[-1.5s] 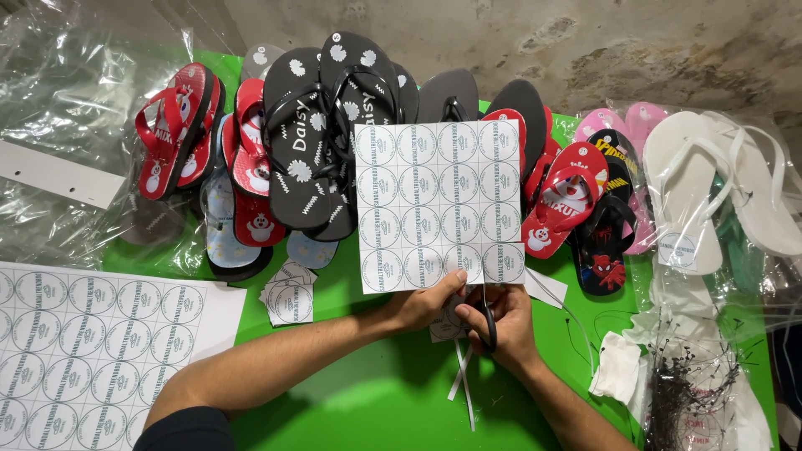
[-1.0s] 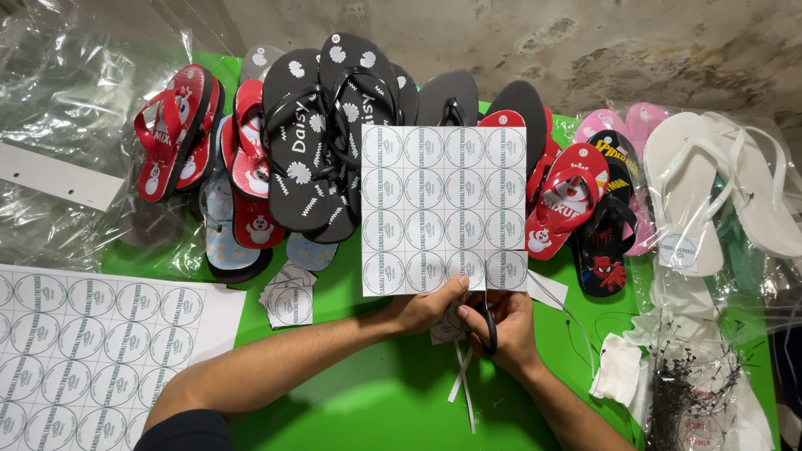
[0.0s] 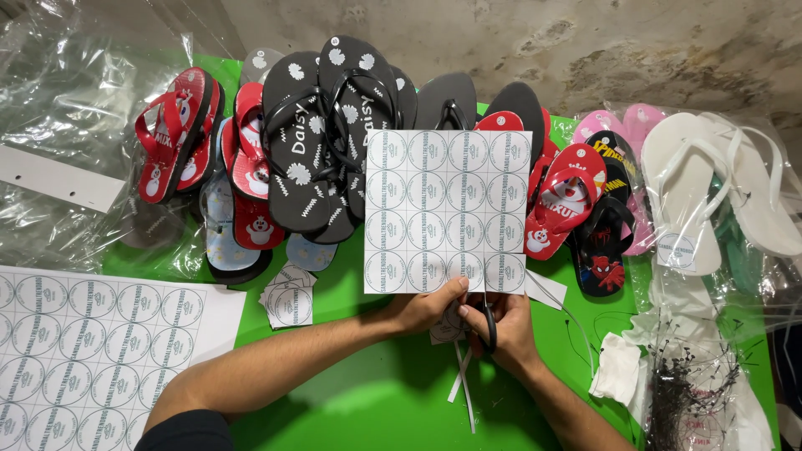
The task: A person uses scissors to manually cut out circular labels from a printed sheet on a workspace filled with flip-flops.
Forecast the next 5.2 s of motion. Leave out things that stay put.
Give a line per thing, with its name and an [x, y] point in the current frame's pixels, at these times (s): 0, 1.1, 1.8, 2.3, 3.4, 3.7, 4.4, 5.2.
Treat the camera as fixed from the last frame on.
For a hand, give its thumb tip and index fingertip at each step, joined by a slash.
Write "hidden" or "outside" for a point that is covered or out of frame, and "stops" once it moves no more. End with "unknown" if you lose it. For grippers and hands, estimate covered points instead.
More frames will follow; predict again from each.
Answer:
small white sheet of printed circular labels: [446, 212] [450, 211] [453, 215] [453, 214] [434, 212] [439, 224] [435, 225] [480, 195]
black-handled scissors: [489, 319] [489, 320] [490, 323] [491, 322] [498, 335] [532, 363] [540, 276] [542, 294]
left hand: [465, 278]/[455, 305] [463, 275]/[451, 306] [466, 278]/[456, 304] [467, 278]/[453, 306] [456, 278]/[436, 318] [448, 291]/[430, 309] [421, 294]/[425, 304] [466, 293]/[458, 282]
right hand: [456, 308]/[463, 318] [463, 307]/[466, 308] [462, 306]/[467, 293] [464, 306]/[466, 296] [491, 353]/[439, 331] [551, 396]/[505, 397] [526, 262]/[519, 247] [523, 286]/[542, 245]

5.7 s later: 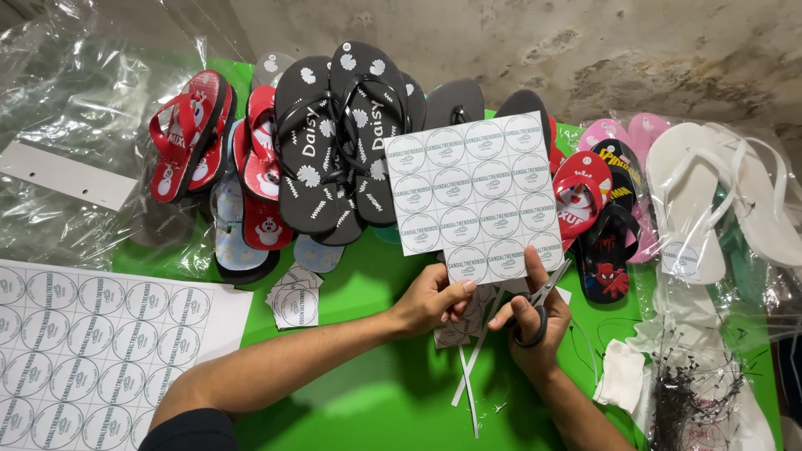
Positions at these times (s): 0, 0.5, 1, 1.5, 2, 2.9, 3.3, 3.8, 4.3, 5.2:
black-handled scissors: [538, 304] [497, 329] [490, 330] [495, 320] stops
left hand: [473, 283]/[459, 305] [462, 269]/[450, 302] [466, 271]/[457, 299] [471, 272]/[459, 295] [471, 273]/[475, 288] [471, 273]/[461, 296] [472, 273]/[463, 297] [474, 277]/[481, 291] [476, 280]/[471, 302] [477, 281]/[467, 307]
right hand: [515, 300]/[530, 254] [467, 338]/[473, 312] [463, 335]/[474, 299] [470, 323]/[478, 283] [469, 322]/[479, 291] [466, 321]/[481, 292] [469, 321]/[479, 287] [468, 319]/[481, 289] [470, 319]/[480, 295] [469, 316]/[480, 299]

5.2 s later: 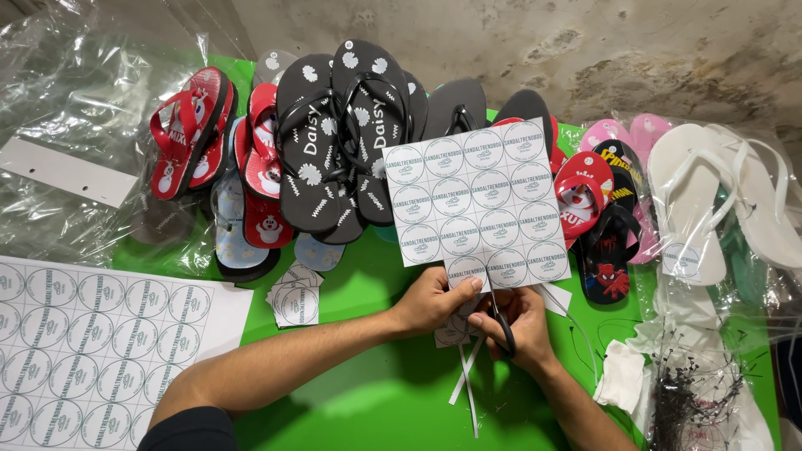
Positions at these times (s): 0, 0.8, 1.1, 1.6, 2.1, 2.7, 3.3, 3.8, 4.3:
small white sheet of printed circular labels: [476, 208] [481, 216] [482, 216] [482, 217] [483, 218] [483, 219] [486, 218] [486, 225] [496, 220]
black-handled scissors: [499, 314] [500, 313] [499, 311] [500, 312] [500, 312] [500, 313] [501, 313] [511, 319] [525, 317]
left hand: [479, 281]/[469, 307] [482, 287]/[466, 310] [482, 287]/[471, 309] [483, 290]/[477, 310] [484, 291]/[484, 308] [484, 291]/[489, 306] [482, 290]/[483, 306] [471, 280]/[457, 312] [436, 266]/[457, 286]
right hand: [470, 315]/[481, 299] [473, 316]/[482, 311] [470, 314]/[481, 316] [473, 315]/[480, 308] [471, 314]/[481, 314] [471, 314]/[485, 323] [472, 312]/[483, 312] [479, 315]/[485, 305] [501, 318]/[498, 283]

